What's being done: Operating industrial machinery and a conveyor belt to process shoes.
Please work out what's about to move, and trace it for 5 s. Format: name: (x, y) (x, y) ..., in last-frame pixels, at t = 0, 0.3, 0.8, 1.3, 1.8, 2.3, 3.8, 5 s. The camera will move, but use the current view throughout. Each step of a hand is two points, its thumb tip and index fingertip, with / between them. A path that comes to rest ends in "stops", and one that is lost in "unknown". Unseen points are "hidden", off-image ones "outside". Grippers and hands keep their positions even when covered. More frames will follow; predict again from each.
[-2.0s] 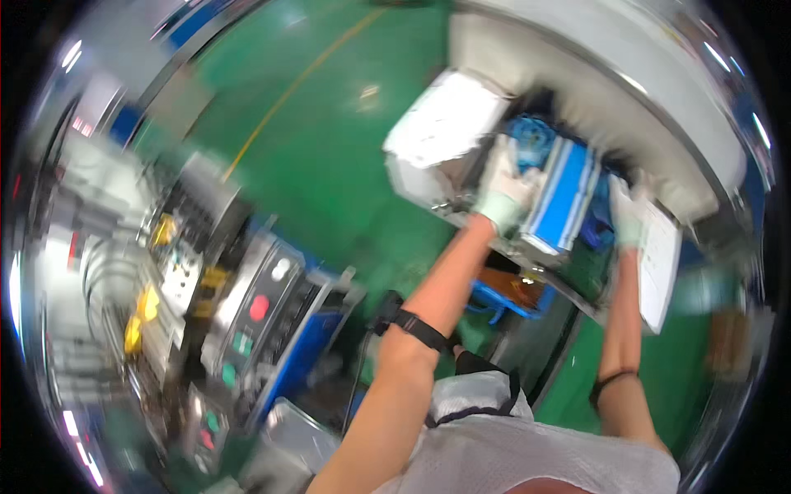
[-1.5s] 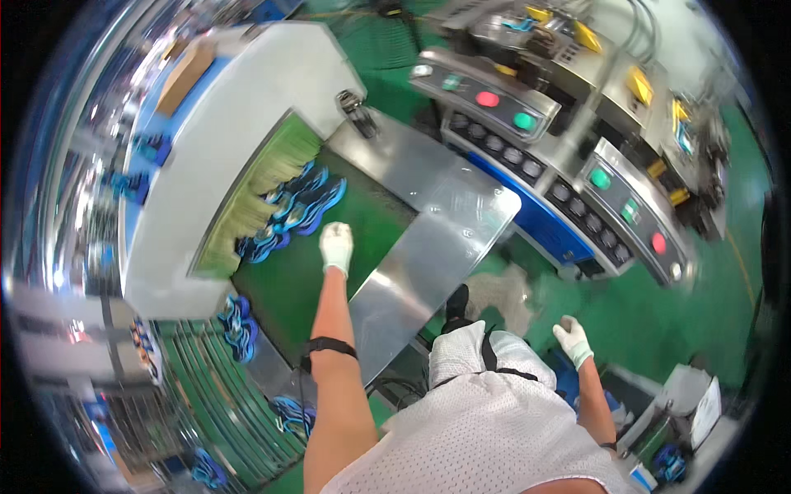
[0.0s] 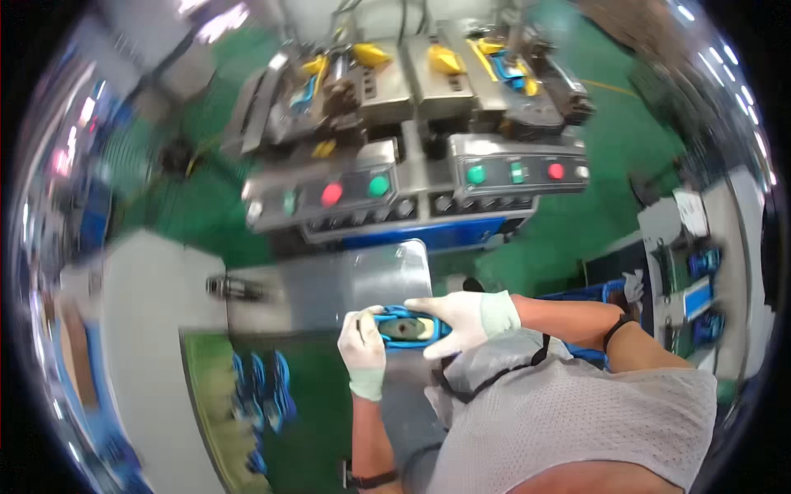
black and blue sneaker: (405, 329) (605, 162) (645, 159) (618, 104) (513, 68) (528, 67) stops
black and blue sneaker: (504, 67) (504, 67) (508, 72) (517, 81) (436, 257) (386, 285) hidden (383, 283)
black and blue sneaker: hidden hidden hidden hidden hidden (253, 448) (391, 245) (473, 84)
left hand: (370, 309)/(381, 307) (581, 154)/(586, 129) (512, 72)/(493, 56) (507, 78)/(495, 79) (429, 291)/(404, 287) (419, 300)/(383, 305) (360, 252)/(339, 222) (294, 96)/(282, 106)
right hand: (432, 350)/(411, 296) (558, 197)/(553, 179) (647, 195)/(629, 189) (617, 136)/(609, 138) (502, 72)/(510, 73) (490, 177)/(492, 138) (434, 207)/(397, 233) (511, 125)/(490, 112)

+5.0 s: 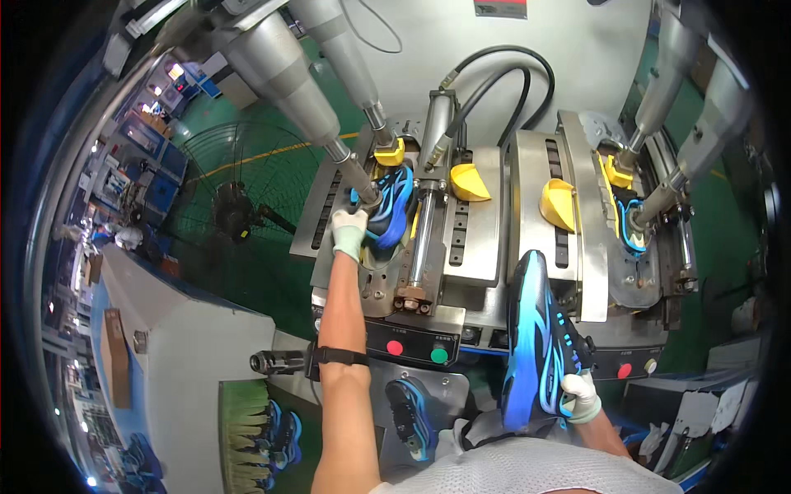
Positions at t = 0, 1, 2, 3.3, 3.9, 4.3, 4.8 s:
black and blue sneaker: (410, 417) (410, 417) (428, 414) hidden hidden hidden hidden
black and blue sneaker: (541, 343) (403, 219) (405, 204) stops
black and blue sneaker: (388, 205) (388, 440) (406, 424) (708, 441) hidden hidden hidden
left hand: (363, 208)/(350, 213) (390, 468)/(377, 465) (420, 446)/(390, 437) unknown
right hand: (562, 385)/(559, 336) (403, 200)/(421, 193) (441, 427)/(446, 405) unknown

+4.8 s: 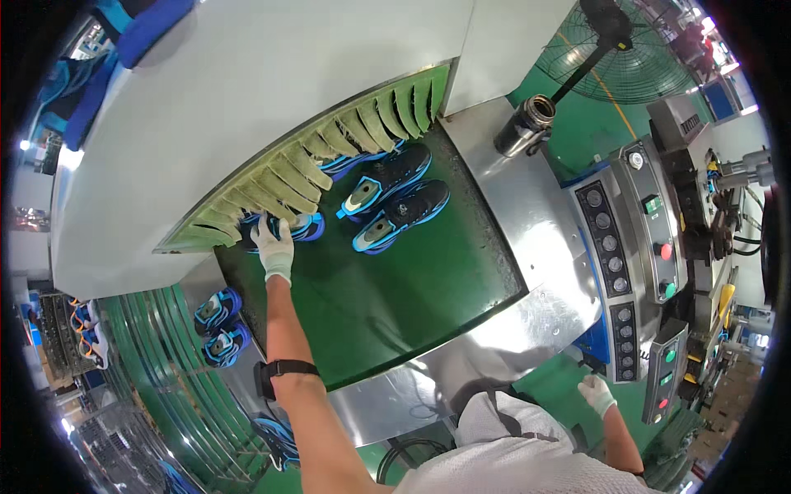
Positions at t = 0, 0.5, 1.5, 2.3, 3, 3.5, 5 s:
black and blue sneaker: (722, 336) (722, 336) (722, 336) (722, 333) (589, 298) stops
black and blue sneaker: (287, 230) (424, 345) (693, 432) (716, 387) (702, 332) (718, 332) (718, 332)
black and blue sneaker: hidden (260, 204) (260, 204) (260, 204) (260, 204) (260, 204) (610, 317)
left hand: (285, 221)/(260, 213) (399, 323)/(396, 317) (715, 348)/(720, 328) (721, 324)/(719, 314) (570, 328)/(561, 306) (531, 301)/(522, 283) (587, 357)/(599, 325)
right hand: (579, 386)/(585, 378) (481, 367)/(492, 328) (675, 440)/(675, 427) (706, 397)/(704, 390) (704, 319)/(703, 320) (642, 344)/(666, 328) (621, 343)/(612, 321)

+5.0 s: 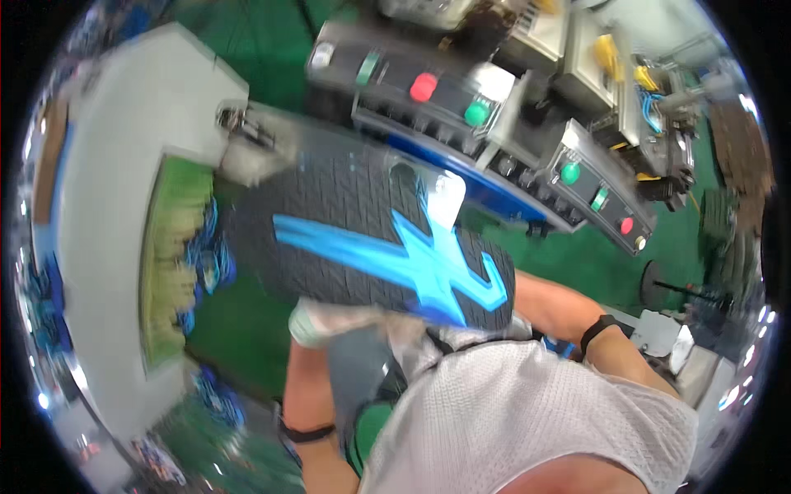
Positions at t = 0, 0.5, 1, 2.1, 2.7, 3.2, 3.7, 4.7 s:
black and blue sneaker: (415, 215) (415, 215) (415, 215) (415, 215) (415, 215) (406, 227) (458, 248) (634, 433)
black and blue sneaker: outside outside outside (342, 239) (358, 261) (367, 248) (404, 238) (655, 396)
black and blue sneaker: (377, 241) (585, 136) (601, 156) (455, 2) outside outside outside hidden
left hand: (360, 301)/(349, 264) (452, 6)/outside outside (336, 268)/(314, 265) (390, 286)/(360, 279) (395, 279)/(357, 268) (402, 270)/(392, 259) (647, 363)/(654, 350)
right hand: (422, 253)/(405, 234) (627, 180)/(589, 136) (641, 188)/(617, 162) outside (442, 63)/(450, 26) (400, 244)/(409, 205) (469, 262)/(481, 250) (653, 434)/(656, 436)

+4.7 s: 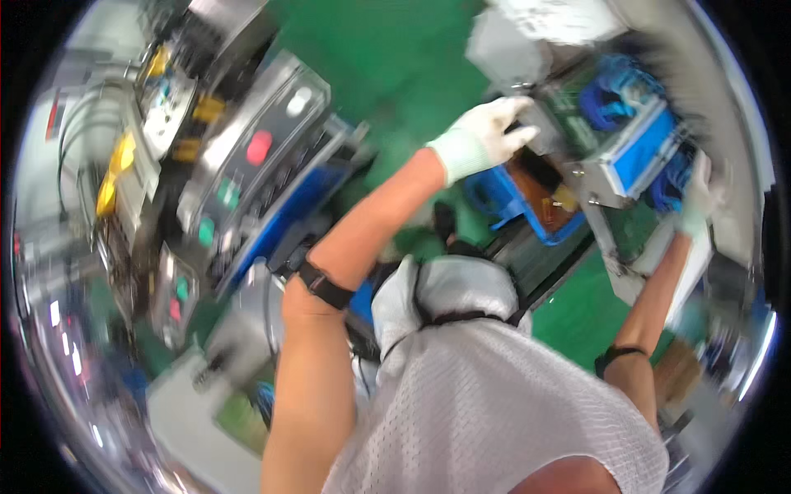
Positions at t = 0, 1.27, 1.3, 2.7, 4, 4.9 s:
left hand: (530, 135)/(523, 101) (373, 419)/(372, 414) (373, 419)/(373, 415) (382, 409)/(385, 405) (393, 411)/(390, 404) (385, 409)/(383, 403)
right hand: (699, 153)/(708, 145) (357, 418)/(359, 409) (356, 420)/(358, 411) (376, 392)/(371, 395) (385, 393)/(386, 393) (375, 397)/(376, 397)

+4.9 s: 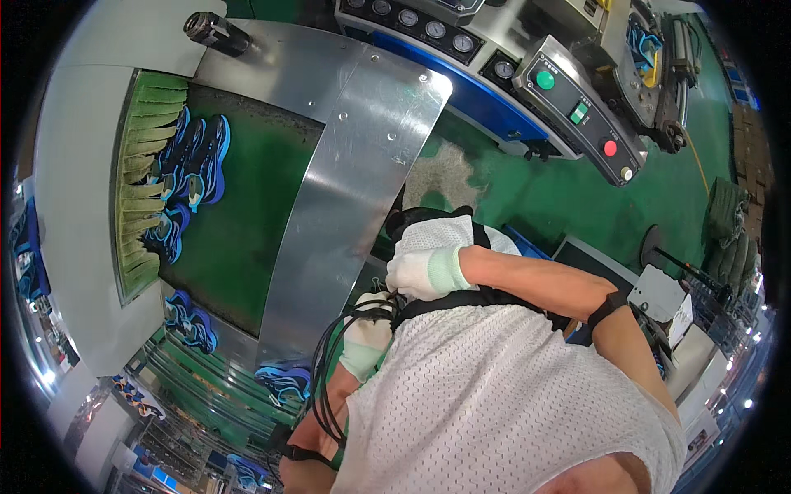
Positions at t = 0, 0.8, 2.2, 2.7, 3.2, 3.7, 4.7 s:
black and blue sneaker: (643, 44) (643, 44) (643, 44) (643, 44) (626, 28) (621, 24) (389, 108)
black and blue sneaker: (167, 233) (167, 233) (212, 225) (656, 101) (706, 205) (693, 71) (659, 42)
left hand: (388, 310)/(391, 303) (327, 325)/(325, 314) (212, 228)/(210, 223) (645, 49)/(667, 30) (639, 44)/(625, 7) (617, 7)/outside (380, 143)/(356, 122)
right hand: (402, 292)/(394, 290) (407, 307)/(399, 297) (275, 226)/(266, 185) (615, 120)/(604, 101) (691, 243)/(675, 224) (699, 78)/(690, 78) (537, 98)/(557, 63)

